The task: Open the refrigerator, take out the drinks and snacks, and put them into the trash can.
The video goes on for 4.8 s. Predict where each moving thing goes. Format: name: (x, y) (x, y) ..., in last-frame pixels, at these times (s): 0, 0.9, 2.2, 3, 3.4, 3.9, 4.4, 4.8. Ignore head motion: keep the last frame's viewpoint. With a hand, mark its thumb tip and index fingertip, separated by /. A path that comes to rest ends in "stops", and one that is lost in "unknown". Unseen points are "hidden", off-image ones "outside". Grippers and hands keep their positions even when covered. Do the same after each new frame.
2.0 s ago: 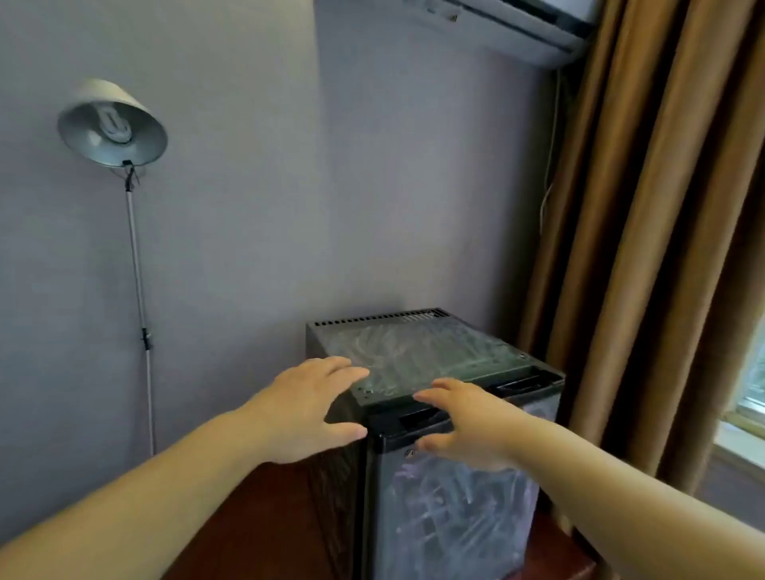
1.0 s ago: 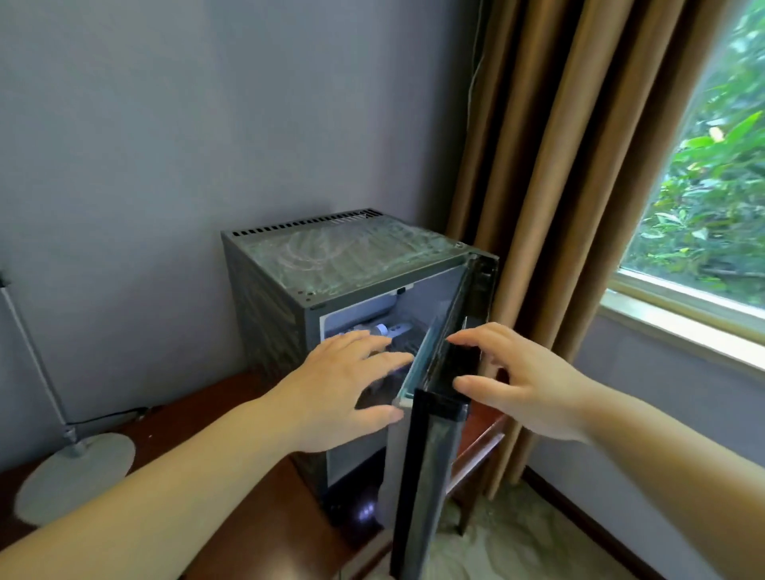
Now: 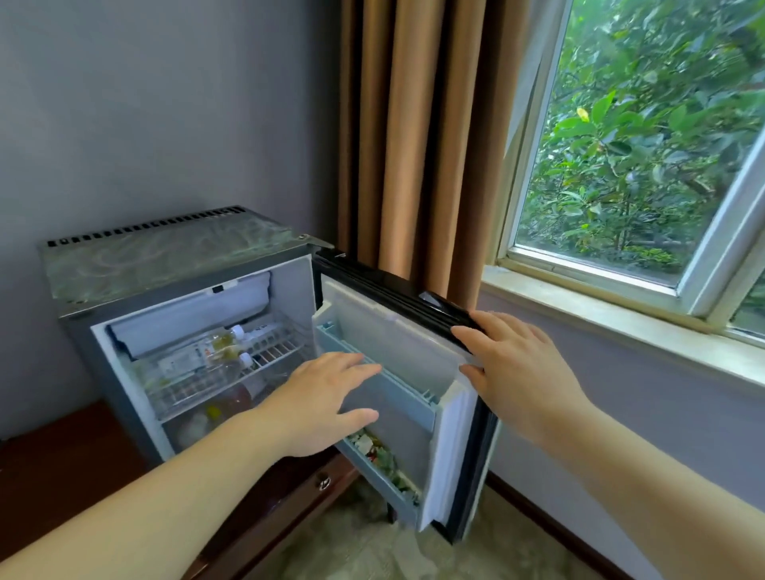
mini fridge door: (404, 395) (350, 326) stops
clear water bottle with white cap: (213, 343) (213, 343) (213, 330) (234, 310) (227, 303) (225, 316) (236, 341) (250, 347)
left hand: (377, 406)/(381, 358) (211, 386)/(206, 351) (220, 378)/(190, 330) (214, 379)/(220, 351) (222, 378)/(213, 347) (225, 376)/(201, 348) stops
right hand: (463, 372)/(458, 331) (258, 379)/(263, 345) (227, 335)/(225, 322) (260, 308)/(269, 307) (254, 300)/(267, 297) (263, 312)/(271, 298) (267, 328)/(276, 310) (271, 336)/(272, 322)

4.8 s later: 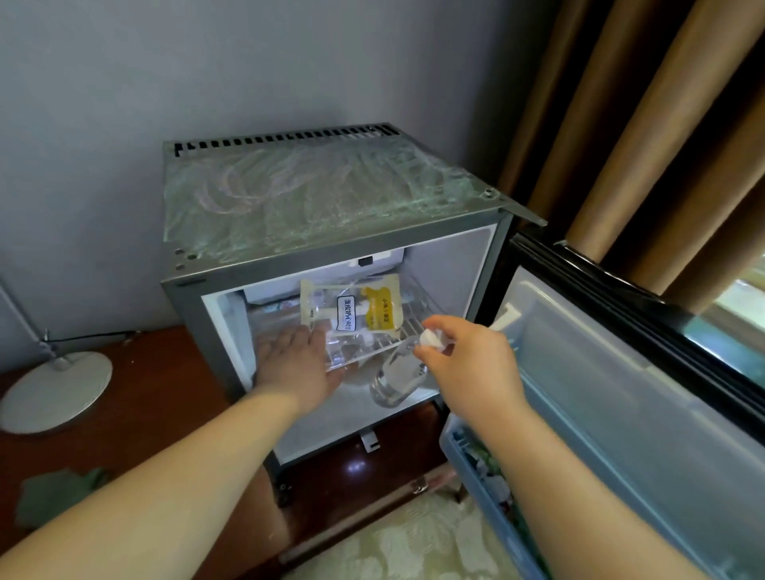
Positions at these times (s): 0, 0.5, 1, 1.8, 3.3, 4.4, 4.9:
yellow and clear snack bag: (351, 309) (351, 309) (351, 309) (351, 309) (351, 309) (349, 313) (379, 323)
clear water bottle with white cap: (403, 371) (389, 375) (231, 487) outside outside stops
left hand: (350, 364)/(324, 316) (352, 387)/(331, 326) (241, 512)/(229, 454) outside (112, 514)/(120, 434) (357, 349)/(345, 320) (364, 370)/(361, 335)
right hand: (421, 342)/(424, 318) (400, 350)/(401, 323) (211, 470)/(199, 434) outside (183, 491)/(208, 436) (379, 323)/(387, 311) (401, 343)/(414, 315)

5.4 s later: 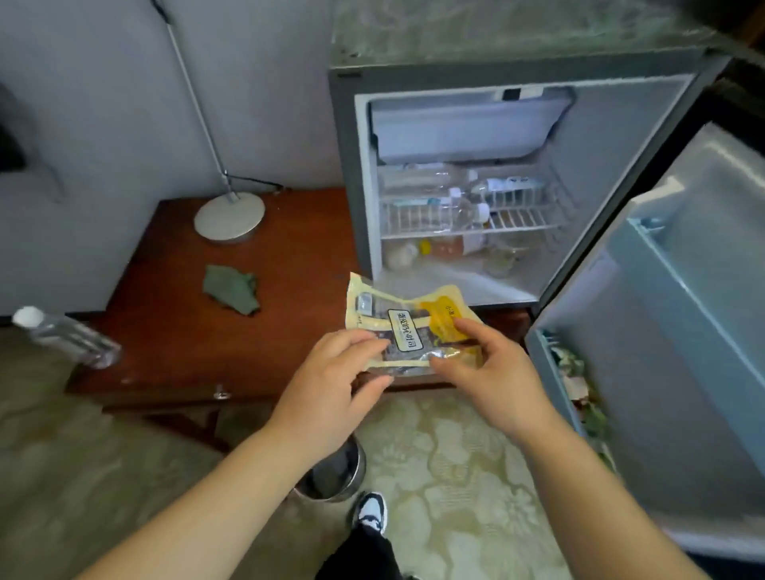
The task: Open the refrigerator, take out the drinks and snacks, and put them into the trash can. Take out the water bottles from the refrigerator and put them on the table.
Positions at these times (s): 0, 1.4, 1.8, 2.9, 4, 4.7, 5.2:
yellow and clear snack bag: (409, 329) (279, 460) (312, 459) (329, 450) (329, 450) (329, 450) hidden
clear water bottle with white cap: (440, 215) (440, 215) (440, 215) (440, 215) (460, 213) (413, 239) (206, 257)
left hand: (386, 382)/(386, 346) (267, 480)/(272, 461) (304, 477)/(306, 459) (387, 288)/(391, 237) (458, 228)/(452, 196) (422, 262)/(404, 218) (218, 268)/(214, 239)
right hand: (431, 363)/(453, 319) (295, 484)/(309, 458) (323, 477)/(334, 451) (436, 277)/(461, 239) (479, 217)/(492, 185) (428, 225)/(429, 218) (206, 238)/(212, 230)

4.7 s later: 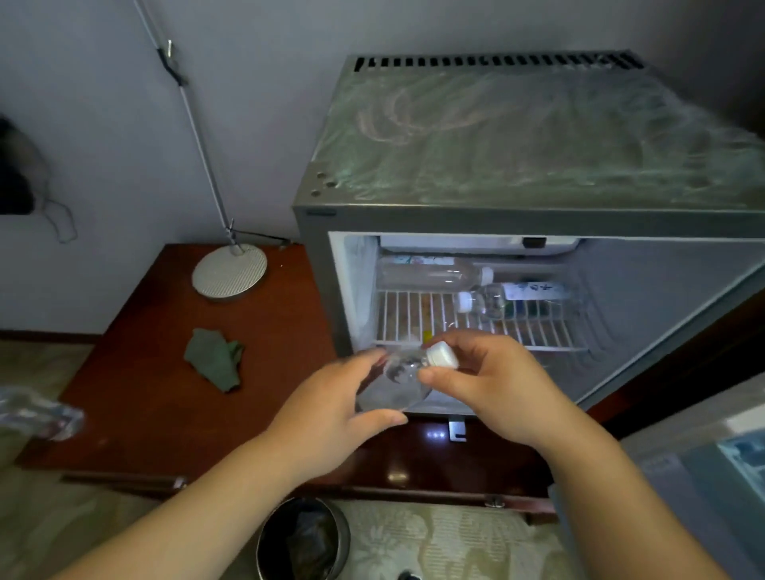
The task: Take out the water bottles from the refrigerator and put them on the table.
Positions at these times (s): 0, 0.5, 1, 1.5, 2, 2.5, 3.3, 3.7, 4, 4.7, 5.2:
clear water bottle with white cap: (400, 378) (164, 373) (23, 333) (50, 360) (57, 361) stops
clear water bottle with white cap: (516, 299) (516, 299) (516, 299) (516, 299) (516, 299) (516, 299) (516, 299) (515, 302) (513, 318) (284, 422) (105, 340)
left hand: (407, 414)/(393, 344) (165, 388)/(172, 344) (0, 331)/(20, 310) (24, 370)/(41, 349) (0, 334)/(16, 311) (172, 314)/(197, 269) (440, 382)/(450, 328) (477, 326)/(471, 288) (477, 335)/(470, 320) (262, 413)/(276, 387) (61, 327)/(76, 310)
right hand: (417, 373)/(420, 358) (151, 357)/(163, 344) outside/(0, 305) outside/(14, 332) (21, 337)/(47, 306) (189, 329)/(219, 289) (475, 399)/(495, 353) (496, 382)/(524, 322) (506, 392)/(539, 324) (276, 468)/(287, 402) (97, 378)/(116, 333)

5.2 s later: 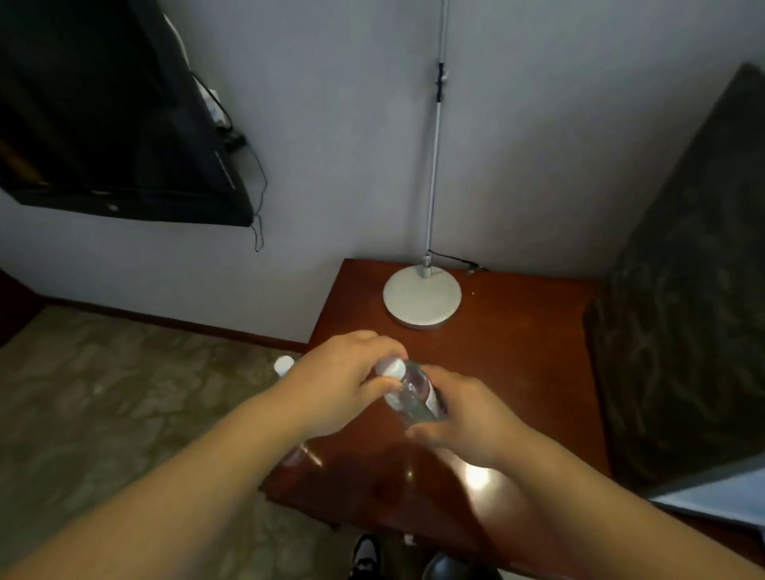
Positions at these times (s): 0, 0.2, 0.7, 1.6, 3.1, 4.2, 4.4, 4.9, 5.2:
clear water bottle with white cap: (410, 390) (349, 337) (320, 325) (321, 345) stops
left hand: (402, 380)/(409, 360) (335, 322)/(346, 307) (309, 302)/(318, 296) (304, 313)/(316, 295) outside outside outside outside outside
right hand: (405, 434)/(405, 378) (343, 375)/(350, 332) (309, 340)/(320, 318) (333, 350)/(349, 319) outside outside outside outside outside

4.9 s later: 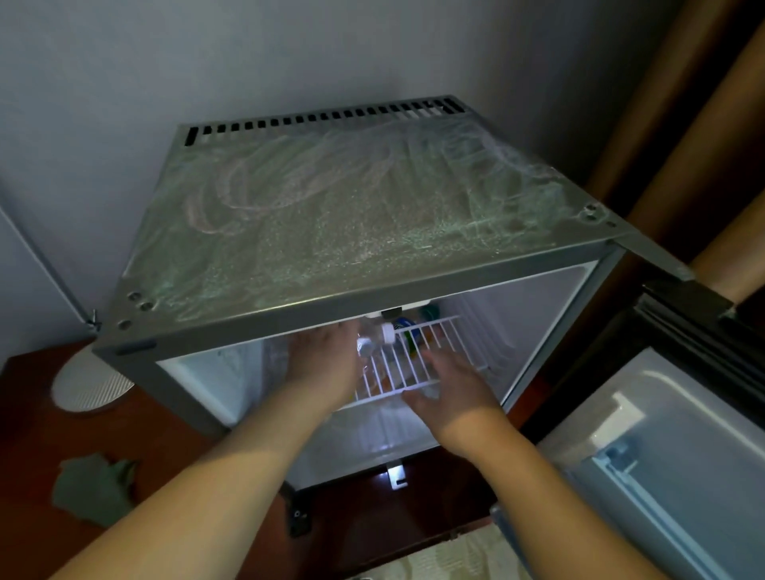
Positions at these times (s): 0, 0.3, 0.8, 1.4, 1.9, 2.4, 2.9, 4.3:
clear water bottle with white cap: (353, 337) (365, 377) (363, 398) (375, 536) outside hidden hidden outside
left hand: (366, 357)/(356, 321) (377, 388)/(375, 351) (371, 413)/(375, 367) (399, 555)/(406, 462) outside unknown
right hand: (406, 389)/(421, 348) (406, 392)/(414, 352) (394, 406)/(389, 376) (420, 538)/(411, 505) outside unknown

